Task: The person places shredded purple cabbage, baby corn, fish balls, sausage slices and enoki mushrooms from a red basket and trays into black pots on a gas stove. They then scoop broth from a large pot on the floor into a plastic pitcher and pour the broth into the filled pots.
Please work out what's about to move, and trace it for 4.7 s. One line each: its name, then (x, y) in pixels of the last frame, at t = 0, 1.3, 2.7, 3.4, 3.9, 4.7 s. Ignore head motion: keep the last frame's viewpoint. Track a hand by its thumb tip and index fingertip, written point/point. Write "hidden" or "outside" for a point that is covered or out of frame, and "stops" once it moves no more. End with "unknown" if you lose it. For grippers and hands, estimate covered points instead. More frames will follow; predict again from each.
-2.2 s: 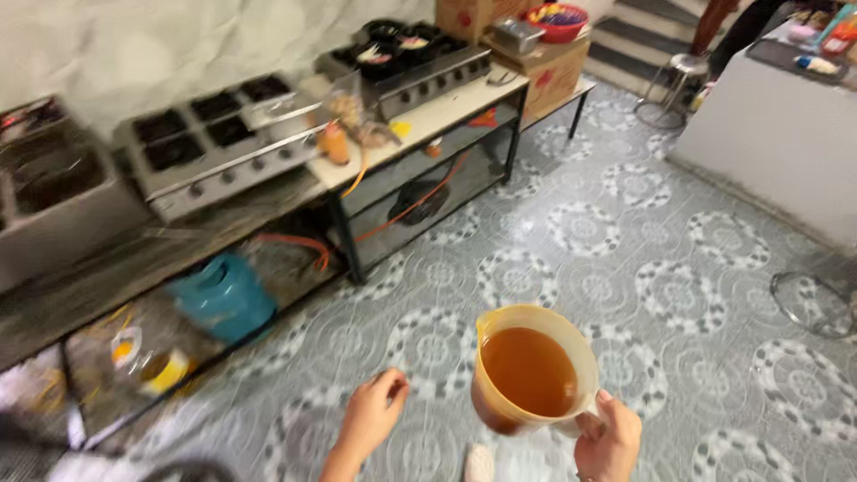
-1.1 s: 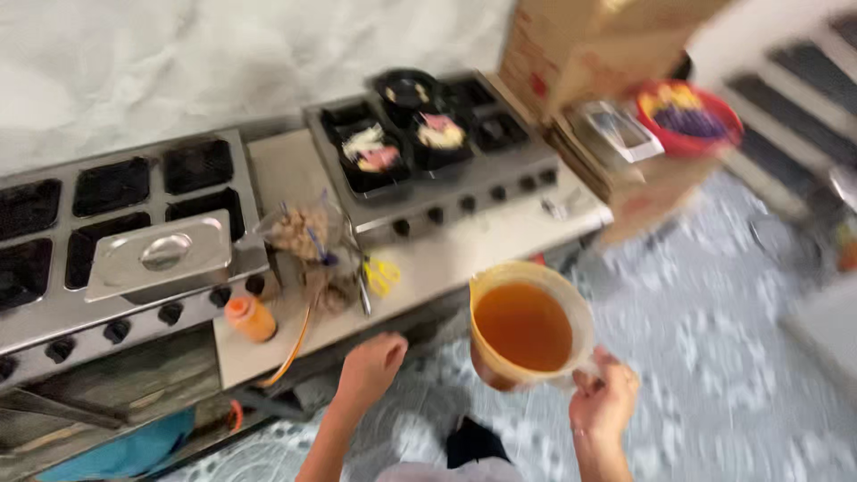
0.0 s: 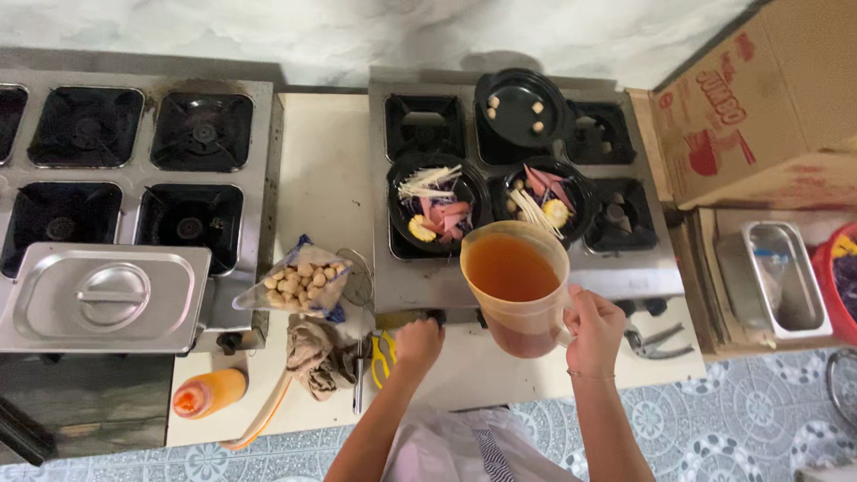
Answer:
translucent plastic pitcher: (517, 287) (516, 275) (514, 273) (513, 272) (513, 276) (546, 253)
left hand: (444, 330)/(431, 334) (449, 339)/(437, 343) (448, 335)/(442, 348) (448, 331)/(440, 347) (447, 335)/(439, 350) (436, 331)/(435, 336)
right hand: (577, 289)/(578, 319) (545, 268)/(556, 292) (538, 263)/(553, 286) (535, 260)/(549, 279) (533, 260)/(547, 284) (604, 283)/(603, 314)

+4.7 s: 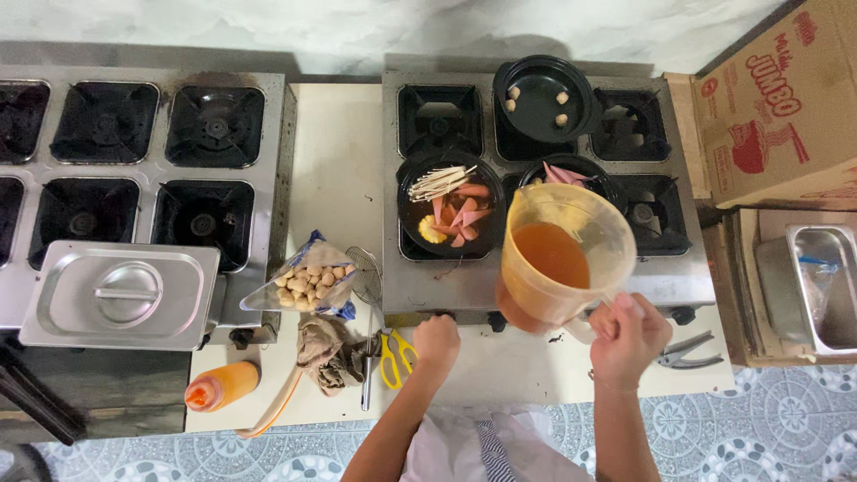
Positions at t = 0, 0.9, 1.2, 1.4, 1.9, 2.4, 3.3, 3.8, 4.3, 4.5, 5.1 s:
translucent plastic pitcher: (562, 260) (689, 296) (716, 291) (710, 289) (688, 268) (672, 265) (662, 264) stops
left hand: (448, 328)/(447, 332) (441, 326)/(450, 327) (533, 320)/(520, 326) (522, 317)/(510, 320) (526, 312)/(518, 315) (528, 312)/(535, 317) (535, 325)/(537, 333) (534, 336)/(536, 341) (540, 351)/(543, 345) (536, 351)/(544, 345) (537, 346)/(546, 336)
right hand: (623, 296)/(621, 329) (765, 332)/(763, 361) (782, 320)/(782, 347) (774, 311)/(776, 340) (743, 278)/(743, 301) (721, 265)/(718, 277) (687, 247)/(704, 263) (687, 246)/(705, 264) (684, 247)/(709, 269) (684, 246)/(708, 268) (674, 246)/(699, 265)

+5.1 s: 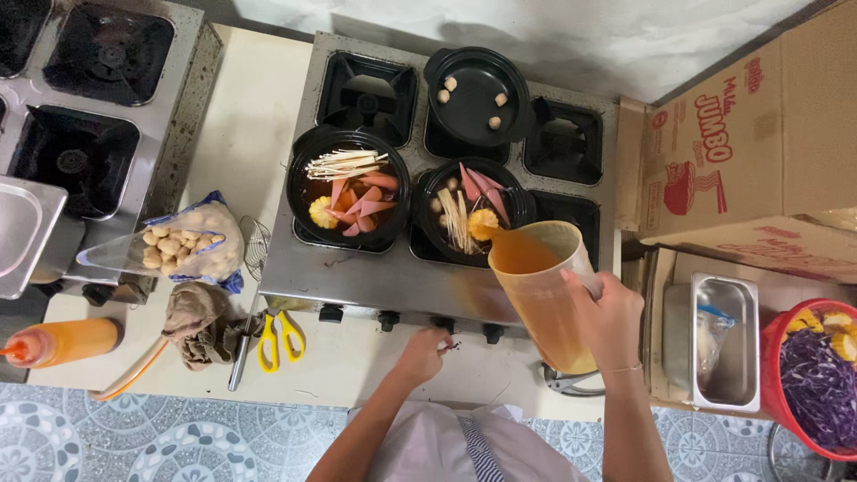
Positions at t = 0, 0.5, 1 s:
left hand: (439, 350)/(450, 342) (454, 307)/(449, 302) (457, 313)/(453, 309)

